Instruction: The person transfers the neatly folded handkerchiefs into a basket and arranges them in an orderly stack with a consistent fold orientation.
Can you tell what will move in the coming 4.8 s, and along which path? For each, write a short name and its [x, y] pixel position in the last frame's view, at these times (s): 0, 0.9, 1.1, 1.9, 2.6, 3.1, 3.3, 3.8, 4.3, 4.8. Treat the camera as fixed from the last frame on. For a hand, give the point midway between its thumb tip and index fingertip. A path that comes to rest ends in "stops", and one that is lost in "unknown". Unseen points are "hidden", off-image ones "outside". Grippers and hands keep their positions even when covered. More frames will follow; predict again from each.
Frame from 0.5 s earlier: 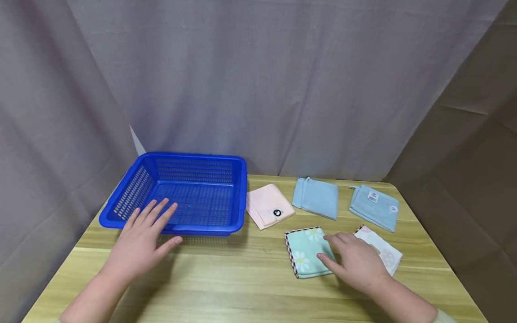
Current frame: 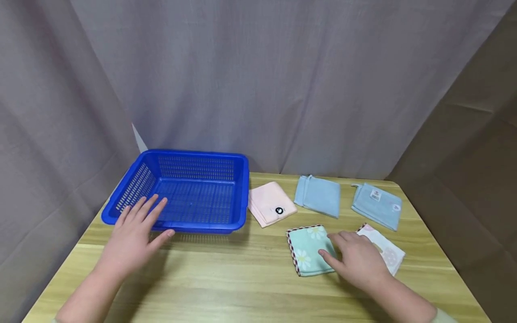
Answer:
left hand: [181, 214] [170, 212] [169, 210] [161, 207] stops

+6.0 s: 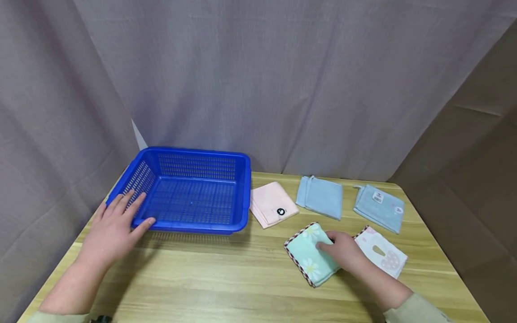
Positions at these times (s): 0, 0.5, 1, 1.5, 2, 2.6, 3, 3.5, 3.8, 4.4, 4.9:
mint green daisy handkerchief with checkered trim: [313, 254] [312, 251] [315, 247] [319, 246] [318, 246] [318, 241] [320, 236] [318, 229] [316, 226] [311, 220] [303, 216]
right hand: [326, 241] [326, 235] [328, 232] [331, 231] [332, 229] [331, 223] [333, 219] [331, 211] [330, 209] [325, 204] [318, 202]

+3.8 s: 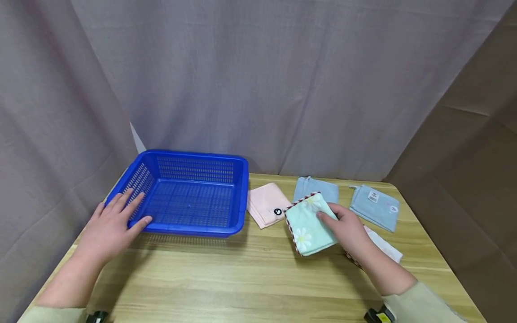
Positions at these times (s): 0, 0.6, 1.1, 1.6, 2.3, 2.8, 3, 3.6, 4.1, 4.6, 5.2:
mint green daisy handkerchief with checkered trim: [312, 224] [306, 218] [298, 215] [294, 210] [286, 204] [281, 199] [279, 198] [271, 197] [265, 196] [258, 196] [251, 195]
right hand: [325, 208] [319, 203] [313, 201] [311, 196] [303, 191] [299, 186] [297, 184] [289, 184] [283, 183] [275, 183] [269, 182]

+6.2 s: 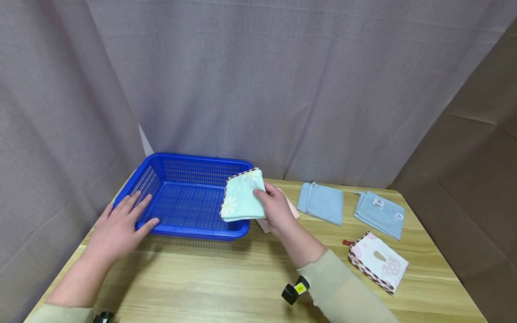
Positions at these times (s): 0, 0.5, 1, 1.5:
mint green daisy handkerchief with checkered trim: [244, 196] [238, 194] [231, 193] [224, 194]
right hand: [263, 184] [257, 183] [250, 181] [243, 182]

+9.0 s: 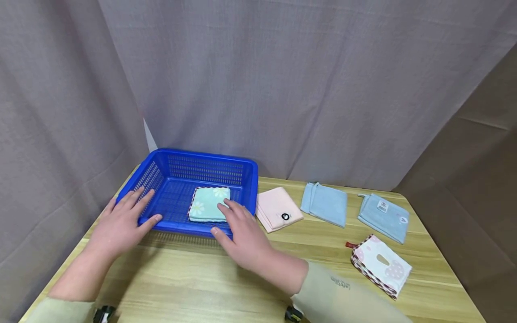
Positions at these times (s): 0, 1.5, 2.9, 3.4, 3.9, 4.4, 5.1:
right hand: [225, 215] [304, 237] [359, 252] [374, 255] [383, 254] [385, 247] [387, 246]

